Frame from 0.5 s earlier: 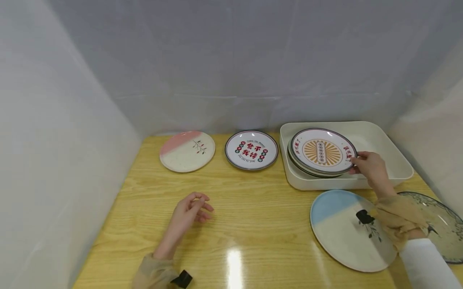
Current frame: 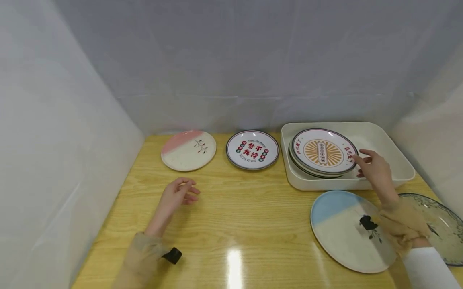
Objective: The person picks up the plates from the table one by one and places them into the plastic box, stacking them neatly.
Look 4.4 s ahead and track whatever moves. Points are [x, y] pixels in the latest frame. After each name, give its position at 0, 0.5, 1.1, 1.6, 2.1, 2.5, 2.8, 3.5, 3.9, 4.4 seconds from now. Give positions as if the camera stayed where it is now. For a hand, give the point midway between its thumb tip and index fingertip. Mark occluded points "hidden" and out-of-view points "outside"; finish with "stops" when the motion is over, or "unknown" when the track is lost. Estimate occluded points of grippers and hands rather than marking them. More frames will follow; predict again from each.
pink and cream plate: [188, 151] [188, 151] [188, 151] [187, 152] [185, 156] [188, 158] [208, 157] [250, 193] [254, 198] [263, 193]
left hand: [189, 180] [158, 159] [162, 164] [162, 165] [157, 163] [157, 166] [174, 162] [210, 183] [214, 187] [221, 183]
right hand: [348, 153] [339, 154] [313, 164] [302, 174] [295, 179] [289, 179] [281, 174] [278, 184] [280, 192] [289, 186]

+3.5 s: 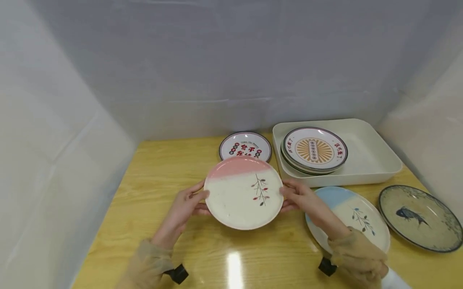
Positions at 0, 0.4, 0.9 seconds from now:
pink and cream plate: [244, 193] [248, 198] [257, 192]
left hand: [203, 185] [208, 189] [214, 184]
right hand: [271, 183] [273, 191] [282, 184]

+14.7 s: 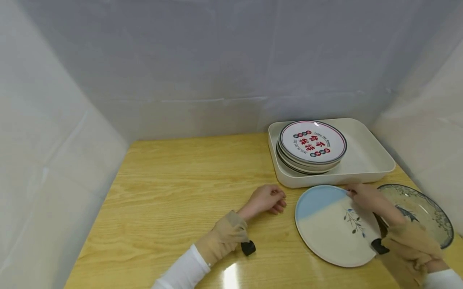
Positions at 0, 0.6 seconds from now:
blue and cream plate: [338, 226] [331, 216]

